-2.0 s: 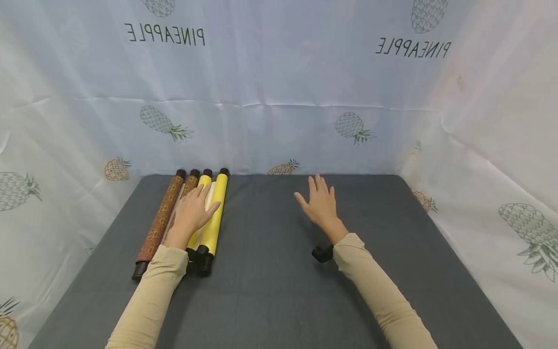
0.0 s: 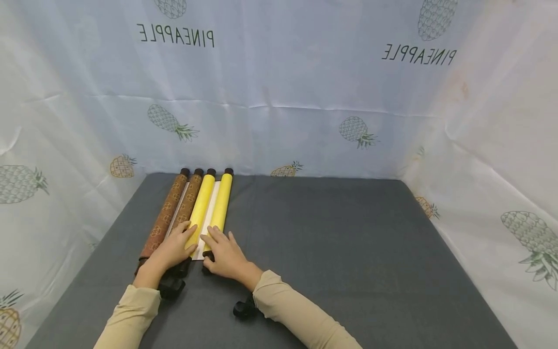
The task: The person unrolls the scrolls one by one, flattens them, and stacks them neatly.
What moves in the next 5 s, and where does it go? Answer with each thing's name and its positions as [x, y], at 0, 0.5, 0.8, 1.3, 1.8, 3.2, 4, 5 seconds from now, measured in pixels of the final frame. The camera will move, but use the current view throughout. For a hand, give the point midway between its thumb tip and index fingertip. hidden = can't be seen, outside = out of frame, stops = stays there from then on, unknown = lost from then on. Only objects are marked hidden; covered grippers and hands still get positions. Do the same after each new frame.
yellow scroll: [208, 216] [213, 216] [213, 216] [215, 216] [216, 216] [231, 216] [262, 216] [263, 217]
left hand: [193, 238] [193, 238] [193, 239] [193, 238] [189, 241] [203, 236] [239, 238] [240, 237]
right hand: [200, 249] [209, 250] [211, 252] [213, 247] [216, 242] [244, 240] [280, 240] [274, 238]

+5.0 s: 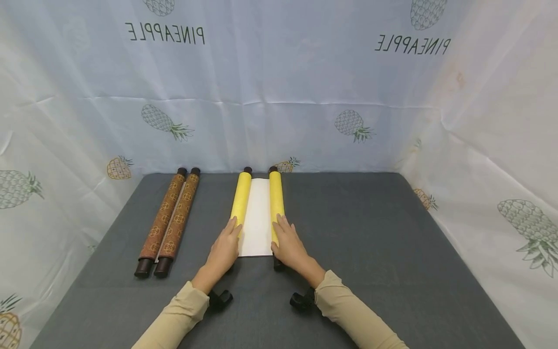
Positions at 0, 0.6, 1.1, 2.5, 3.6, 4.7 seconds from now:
left hand: [237, 235] [231, 236] [226, 237] [219, 235] [211, 235] [208, 239]
right hand: [271, 235] [274, 238] [275, 242] [284, 236] [291, 235] [293, 235]

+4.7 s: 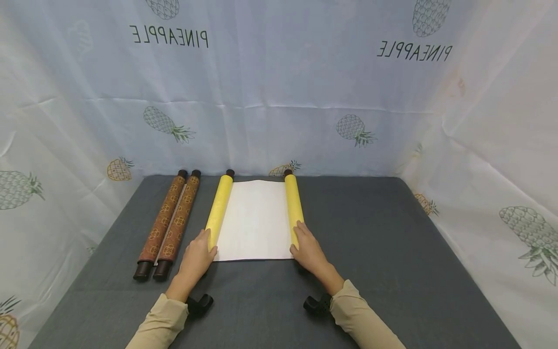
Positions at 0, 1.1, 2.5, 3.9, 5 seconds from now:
yellow scroll: [257, 217] [260, 219] [279, 220] stops
left hand: [209, 241] [208, 241] [229, 243] [219, 245] [216, 245]
right hand: [294, 239] [307, 238] [330, 240] [334, 241] [337, 245]

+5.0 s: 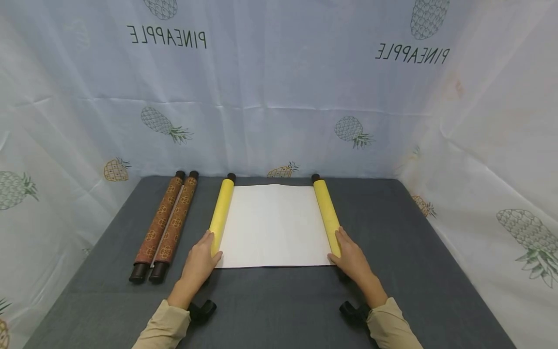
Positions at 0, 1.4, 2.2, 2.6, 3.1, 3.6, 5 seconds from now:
left hand: [214, 247] [204, 245] [200, 244] [198, 244] [197, 243] stops
right hand: [335, 246] [343, 245] [348, 243] [349, 243] [350, 241] [349, 240] [354, 243]

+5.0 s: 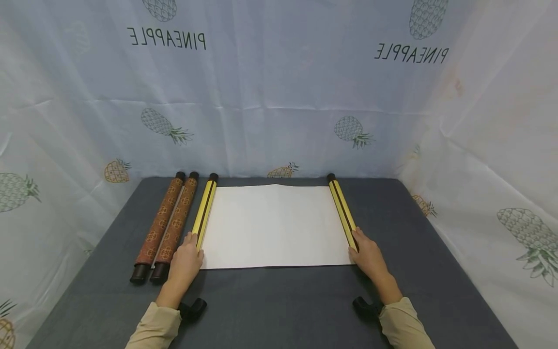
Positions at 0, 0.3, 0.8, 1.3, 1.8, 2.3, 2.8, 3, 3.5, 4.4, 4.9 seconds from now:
left hand: [194, 246] [191, 246] [189, 245] [186, 247] [181, 246] [183, 249] [182, 249] [182, 248] [184, 247] [191, 245] [196, 245]
right hand: [354, 243] [357, 242] [360, 241] [362, 242] [363, 243] [365, 244] [369, 246] [371, 247] [377, 247] [378, 243] [374, 244]

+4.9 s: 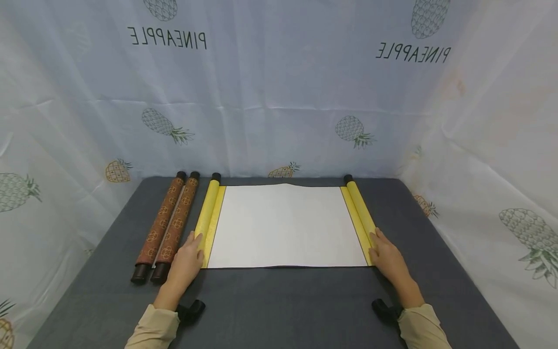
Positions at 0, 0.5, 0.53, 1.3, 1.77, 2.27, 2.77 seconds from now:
left hand: [197, 245] [197, 245] [196, 245] [173, 238] [148, 245] [139, 251] [138, 253]
right hand: [375, 244] [371, 244] [370, 244] [329, 239] [288, 244] [249, 253] [204, 257]

